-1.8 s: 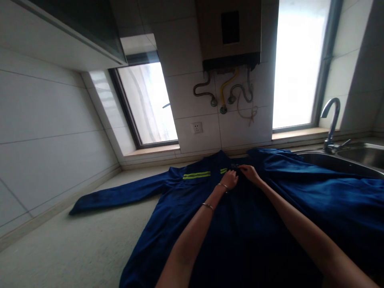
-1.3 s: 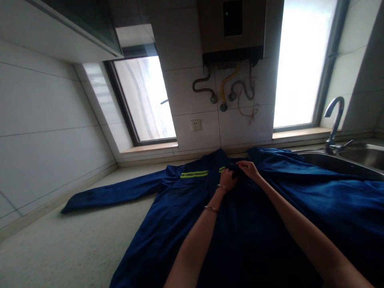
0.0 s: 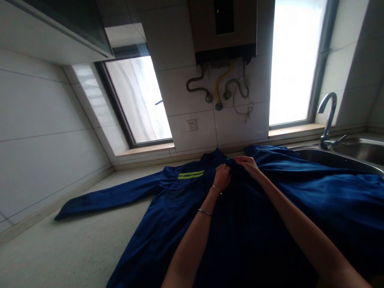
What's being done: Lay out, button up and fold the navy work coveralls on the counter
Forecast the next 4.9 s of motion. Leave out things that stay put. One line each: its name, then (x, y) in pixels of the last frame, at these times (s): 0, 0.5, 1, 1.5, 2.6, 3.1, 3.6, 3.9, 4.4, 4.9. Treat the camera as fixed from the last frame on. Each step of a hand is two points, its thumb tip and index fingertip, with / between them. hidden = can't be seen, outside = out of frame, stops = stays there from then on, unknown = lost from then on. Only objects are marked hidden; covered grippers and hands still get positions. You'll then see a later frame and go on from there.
left hand: (229, 174)/(231, 172) (230, 170)/(231, 169) (229, 170)/(230, 166) (230, 173)/(231, 171) (206, 171)/(205, 167) unknown
right hand: (236, 162)/(234, 159) (235, 166)/(232, 163) (235, 172)/(228, 163) (234, 172)/(227, 161) (251, 151)/(246, 149) (263, 155)/(263, 152) (222, 165)/(222, 158) (217, 168)/(221, 162) (231, 161)/(231, 158) (230, 164)/(231, 161)

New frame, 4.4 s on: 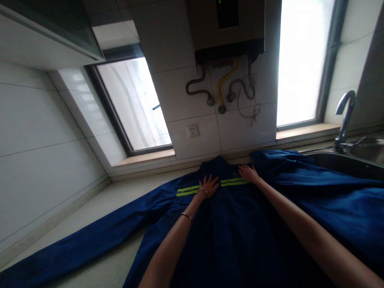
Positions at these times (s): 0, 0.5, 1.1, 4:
left hand: (218, 185)/(218, 178) (218, 186)/(216, 178) (193, 204)/(183, 196) (203, 203)/(201, 194)

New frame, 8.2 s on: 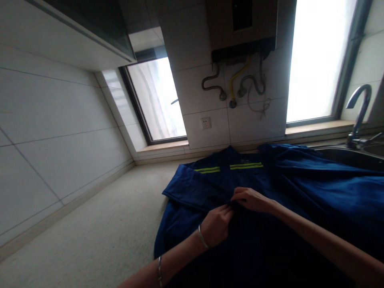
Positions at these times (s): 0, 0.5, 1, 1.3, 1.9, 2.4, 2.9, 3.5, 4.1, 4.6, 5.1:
left hand: (229, 223)/(239, 215) (228, 223)/(239, 218) (227, 223)/(238, 218) (226, 212)/(231, 208) (228, 213)/(231, 215) (229, 212)/(230, 213) (227, 208)/(227, 209) (226, 207)/(227, 207) (226, 208)/(228, 207) (226, 208)/(227, 206) (226, 208)/(227, 202)

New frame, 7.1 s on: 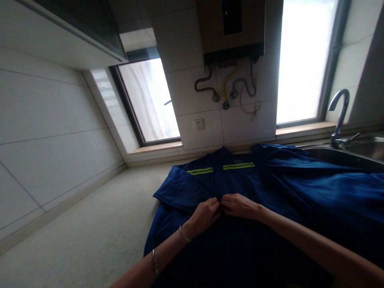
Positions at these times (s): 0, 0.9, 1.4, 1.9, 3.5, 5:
left hand: (218, 211)/(219, 211) (118, 158)/(115, 163) unknown
right hand: (225, 210)/(224, 209) (231, 186)/(226, 185) (228, 193)/(223, 192) (228, 194)/(224, 192) (308, 144)/(307, 133) (286, 168)/(277, 165)

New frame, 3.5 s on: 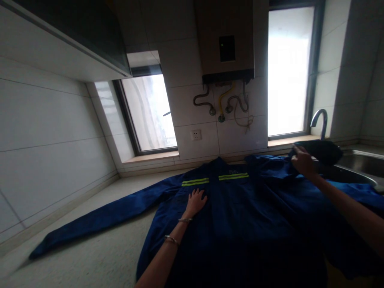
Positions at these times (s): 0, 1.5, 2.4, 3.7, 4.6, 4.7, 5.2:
left hand: (206, 197)/(204, 190) (188, 210)/(190, 209) (210, 214)/(214, 215) (220, 215)/(221, 215) (217, 229)/(222, 221) (217, 227)/(222, 222) (216, 228)/(222, 226)
right hand: (295, 157)/(294, 146) (278, 179)/(269, 176) (218, 214)/(213, 209) (232, 229)/(223, 226) (231, 232)/(222, 227) (231, 232)/(221, 227) (229, 233)/(220, 231)

